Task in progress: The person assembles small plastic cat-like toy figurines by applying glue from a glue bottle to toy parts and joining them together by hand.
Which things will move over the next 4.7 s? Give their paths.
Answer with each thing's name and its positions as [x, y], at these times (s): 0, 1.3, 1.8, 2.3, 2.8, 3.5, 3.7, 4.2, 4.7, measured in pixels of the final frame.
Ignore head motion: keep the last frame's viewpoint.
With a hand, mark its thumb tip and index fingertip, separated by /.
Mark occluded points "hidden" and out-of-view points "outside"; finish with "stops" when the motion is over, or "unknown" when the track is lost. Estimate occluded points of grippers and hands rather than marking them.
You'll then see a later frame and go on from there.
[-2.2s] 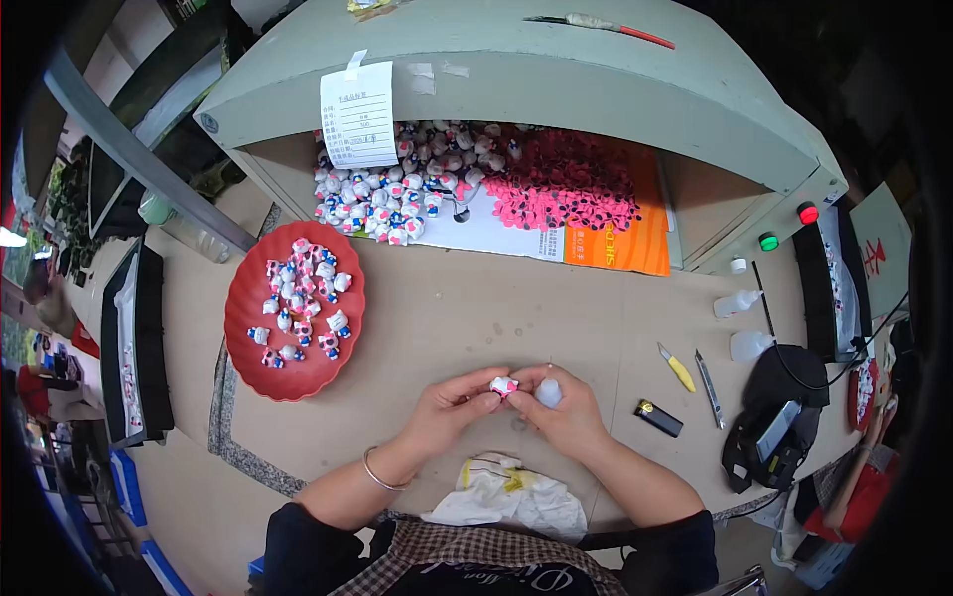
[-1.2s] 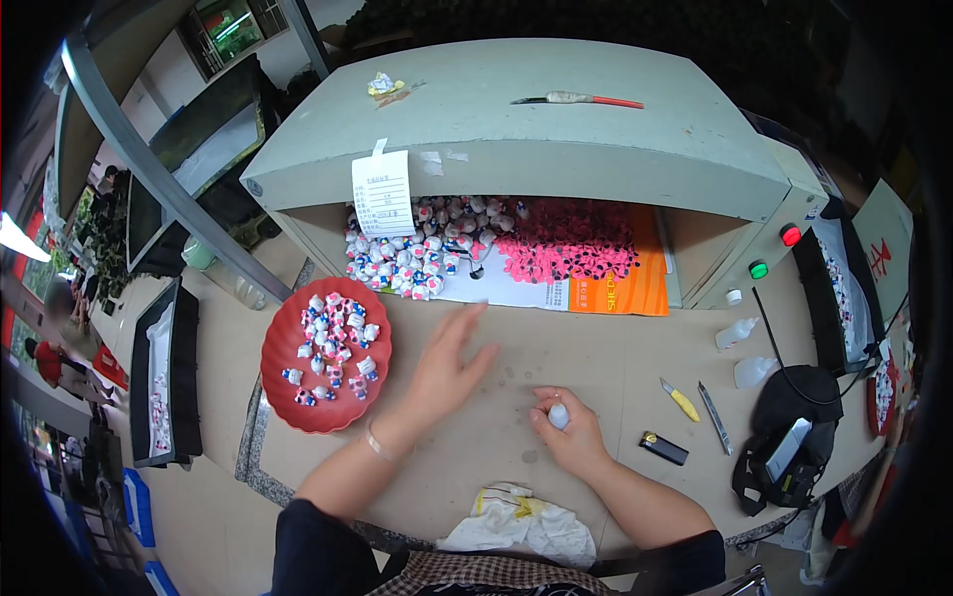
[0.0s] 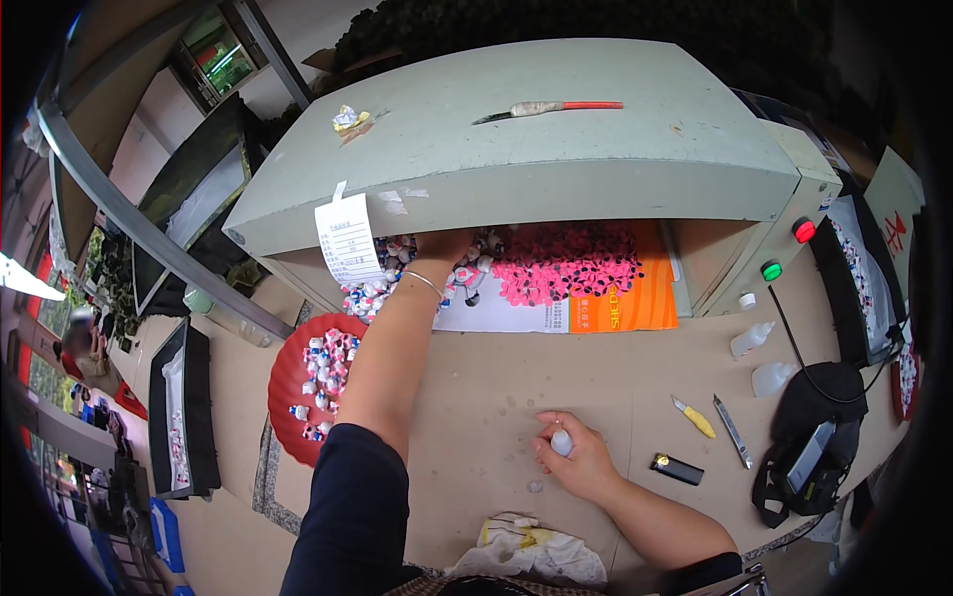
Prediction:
translucent glue bottle: [561, 441] [595, 421] [588, 421] [596, 401] [631, 429] [582, 466] stops
white cat figurine: hidden hidden [503, 403] [504, 400] [507, 455] stops
left hand: [473, 206]/[467, 191] [522, 422]/[525, 389] [415, 334]/[410, 308] [494, 405]/[496, 372] [508, 462]/[512, 437] [500, 466]/[511, 439] stops
right hand: [536, 444]/[541, 421] [568, 417]/[572, 399] [561, 423]/[564, 406] [584, 415]/[592, 386] [611, 440]/[616, 407] [580, 475]/[588, 454] stops

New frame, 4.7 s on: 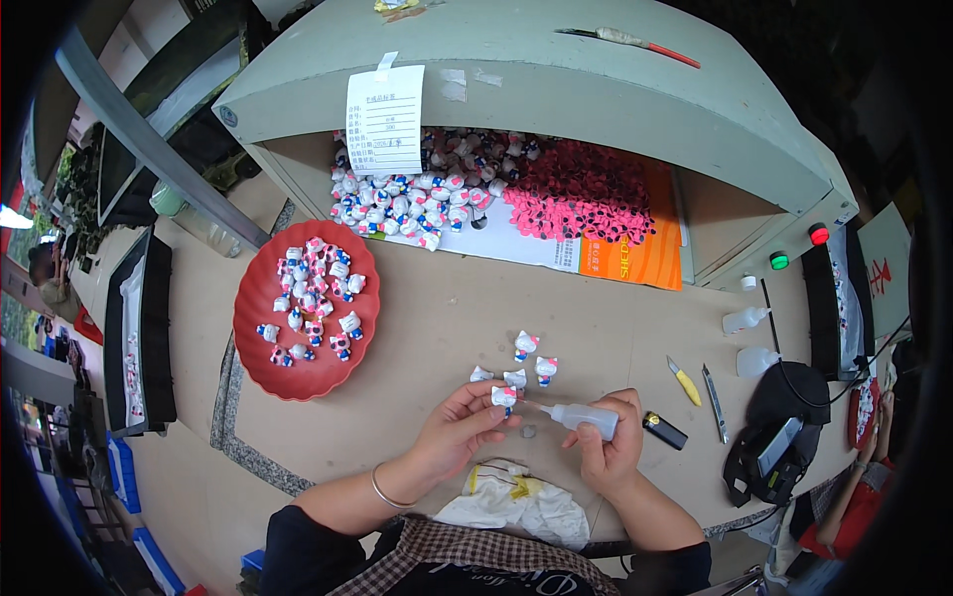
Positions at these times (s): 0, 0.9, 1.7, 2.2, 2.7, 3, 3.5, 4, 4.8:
translucent glue bottle: [585, 420] [591, 420] [591, 424] [649, 281] [654, 228] [607, 257] [628, 258] [608, 367] [569, 416]
white cat figurine: [503, 398] hidden [509, 400] [511, 405] [507, 401] [510, 403] [513, 405] [519, 421] [518, 410]
small pink and black toy part: hidden hidden hidden hidden hidden hidden hidden [569, 365] [519, 420]
right hand: [578, 424]/[592, 409] [587, 425]/[594, 409] [584, 427]/[595, 413] [630, 290]/[637, 275] [636, 233]/[640, 224] [606, 260]/[614, 252] [618, 261]/[625, 255] [576, 365]/[581, 335] [532, 425]/[539, 419]

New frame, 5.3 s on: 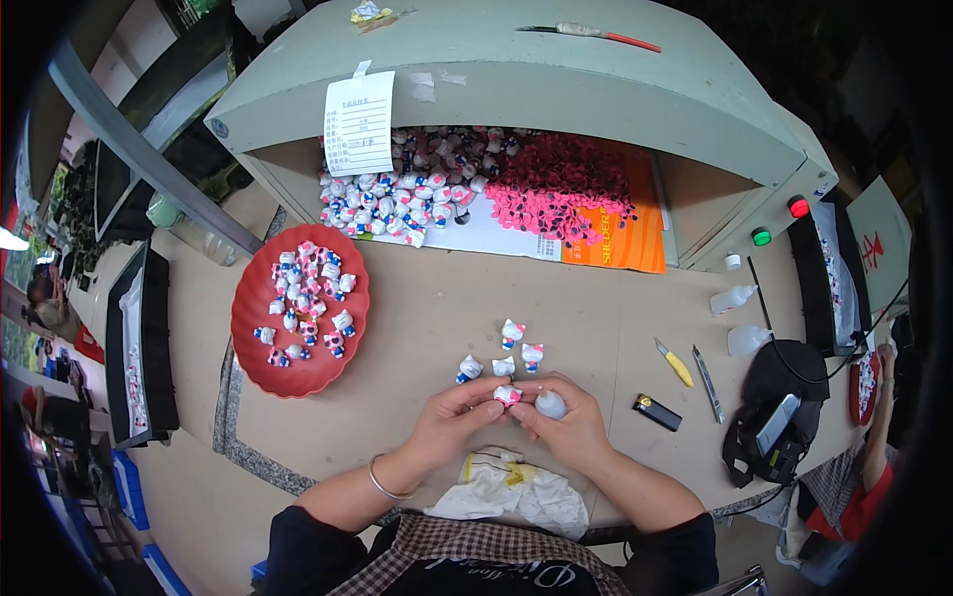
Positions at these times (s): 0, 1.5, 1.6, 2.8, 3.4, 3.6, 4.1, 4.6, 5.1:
translucent glue bottle: [549, 404] [579, 361] [582, 361] [563, 399] [565, 401] [568, 398] [560, 399] [578, 394] [598, 254]
white cat figurine: [508, 395] [325, 245] stops
white cat figurine: [469, 368] [470, 369] [469, 367] [489, 380] [485, 378] [488, 378] stops
left hand: [494, 406]/[505, 379] [475, 378]/[476, 356] [476, 376]/[475, 354] [478, 390]/[489, 364] [477, 392]/[483, 362] [481, 394]/[486, 363] stops
right hand: [515, 407]/[517, 391] [569, 370]/[571, 344] [571, 370]/[572, 345] [559, 405]/[568, 386] [556, 407]/[570, 390] [559, 404]/[572, 389] [555, 405]/[566, 390] [570, 398]/[581, 384] [586, 259]/[592, 250]

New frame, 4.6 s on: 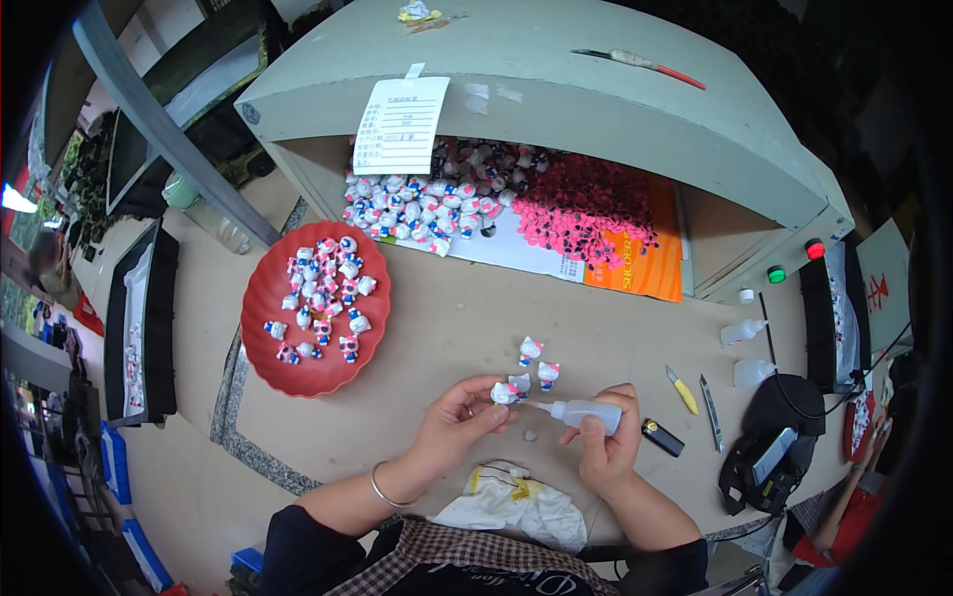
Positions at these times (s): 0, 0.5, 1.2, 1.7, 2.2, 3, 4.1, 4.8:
translucent glue bottle: [588, 414] [615, 277] [591, 405] [559, 412] [558, 415] [611, 373] [569, 413] [574, 416]
white cat figurine: [505, 393] [504, 395] [511, 402] [515, 410] [516, 408] hidden hidden hidden
white cat figurine: [520, 383] [520, 383] [520, 383] [520, 383] [520, 383] [520, 383] [500, 399] [501, 400]
small pink and black toy part: hidden hidden [542, 403] [515, 418] [515, 416] hidden hidden hidden
left hand: [498, 412]/[501, 380] [498, 412]/[503, 382] [503, 419]/[511, 385] [505, 426]/[515, 395] [502, 419]/[516, 393] [428, 359]/[429, 327] [494, 411]/[503, 375] [493, 412]/[503, 379]
right hand: [581, 418]/[592, 405] [603, 282]/[609, 273] [557, 413]/[561, 407] [529, 424]/[533, 417] [524, 420]/[530, 407] [584, 379]/[595, 352] [570, 422]/[578, 401] [571, 422]/[580, 403]

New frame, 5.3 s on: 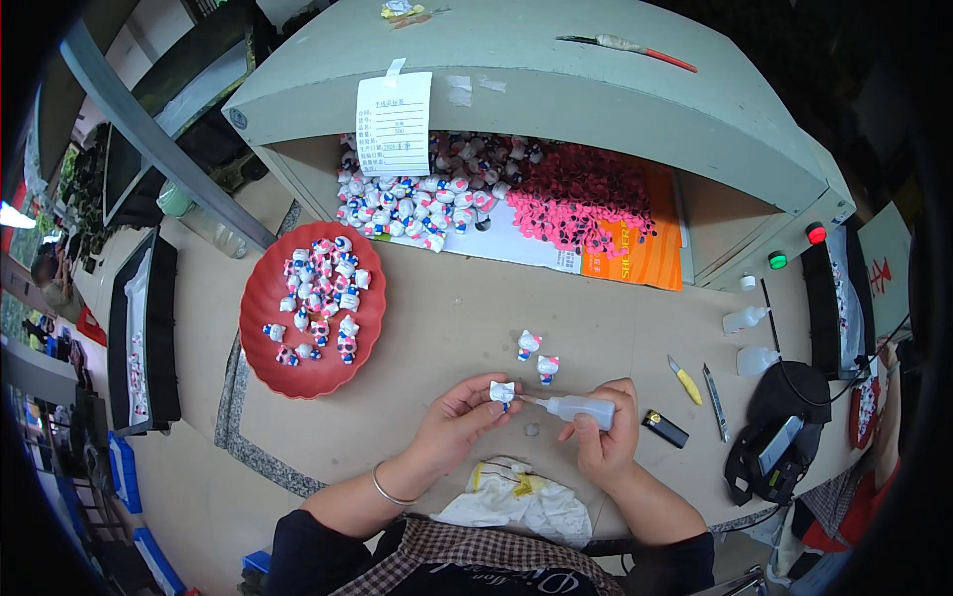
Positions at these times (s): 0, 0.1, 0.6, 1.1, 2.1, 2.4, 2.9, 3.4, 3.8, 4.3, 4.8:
translucent glue bottle: [582, 410] [581, 412] [581, 413] [576, 413] [647, 276] [615, 265] [637, 368] [561, 411] [560, 406] stops
white cat figurine: [502, 393] [501, 392] [506, 393] [509, 396] [504, 393] [502, 390] [506, 392] [518, 404] stops
small pink and black toy part: hidden hidden hidden hidden hidden hidden [593, 361] [519, 415] [515, 414] [513, 410] hidden
left hand: [495, 406]/[504, 377] [494, 406]/[502, 375] [501, 409]/[505, 376] [505, 412]/[509, 378] [500, 412]/[504, 377] [498, 409]/[502, 374] [500, 411]/[505, 375] [508, 422]/[519, 389] stops
right hand: [578, 415]/[588, 397] [575, 416]/[587, 400] [579, 417]/[588, 401] [571, 416]/[581, 400] [633, 292]/[637, 278] [625, 277]/[625, 259] [602, 364]/[599, 358] [526, 418]/[533, 411] [521, 416]/[527, 405] [522, 412]/[526, 398] [525, 411]/[526, 396]

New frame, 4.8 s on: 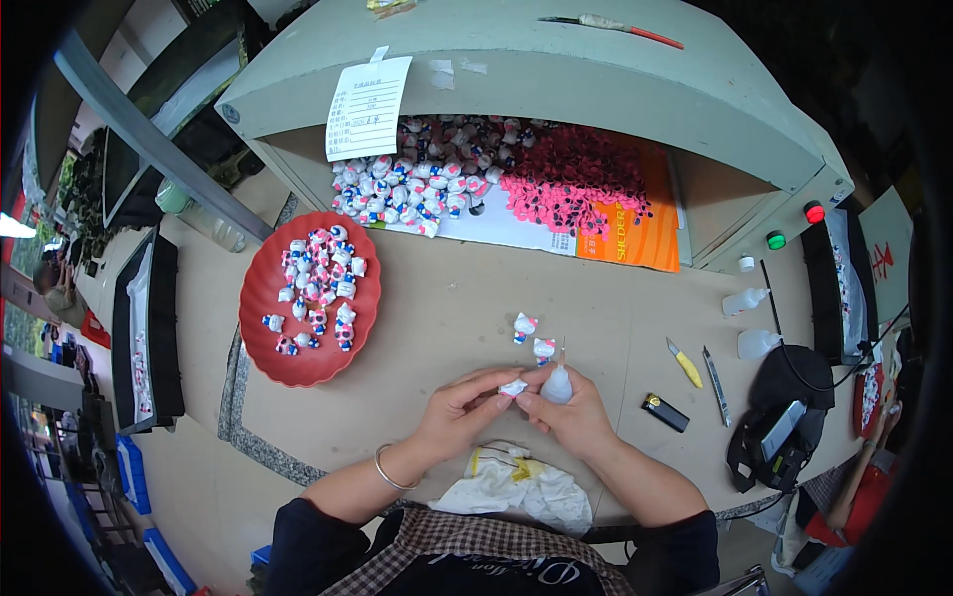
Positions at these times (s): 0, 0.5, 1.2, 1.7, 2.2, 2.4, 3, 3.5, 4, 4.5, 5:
translucent glue bottle: [557, 384] [549, 389] [552, 388] [619, 336] [606, 345] [598, 357] [575, 385] [568, 390] stops
white cat figurine: [512, 387] [508, 384] [492, 372] hidden hidden hidden hidden hidden hidden hidden hidden
white cat figurine: [524, 326] [524, 326] [524, 326] [525, 328] [506, 378] [497, 379] [472, 381] stops
white cat figurine: [543, 350] [543, 350] [543, 350] [546, 351] [519, 390] [500, 389] [498, 368] stops
left hand: [503, 401]/[512, 369] [497, 396]/[508, 367] [468, 376]/[475, 347] [531, 350]/[521, 309] [508, 380]/[522, 371] [491, 383]/[507, 365] [491, 383]/[495, 346] [492, 382]/[494, 347] [492, 383]/[495, 350] [491, 384]/[493, 351] [497, 386]/[499, 355]
right hand: [522, 396]/[523, 381] [517, 398]/[520, 380] [523, 389]/[527, 372] [606, 340]/[615, 308] [595, 348]/[601, 323] [592, 362]/[595, 343] [577, 393]/[583, 375] [569, 397]/[575, 378] stops

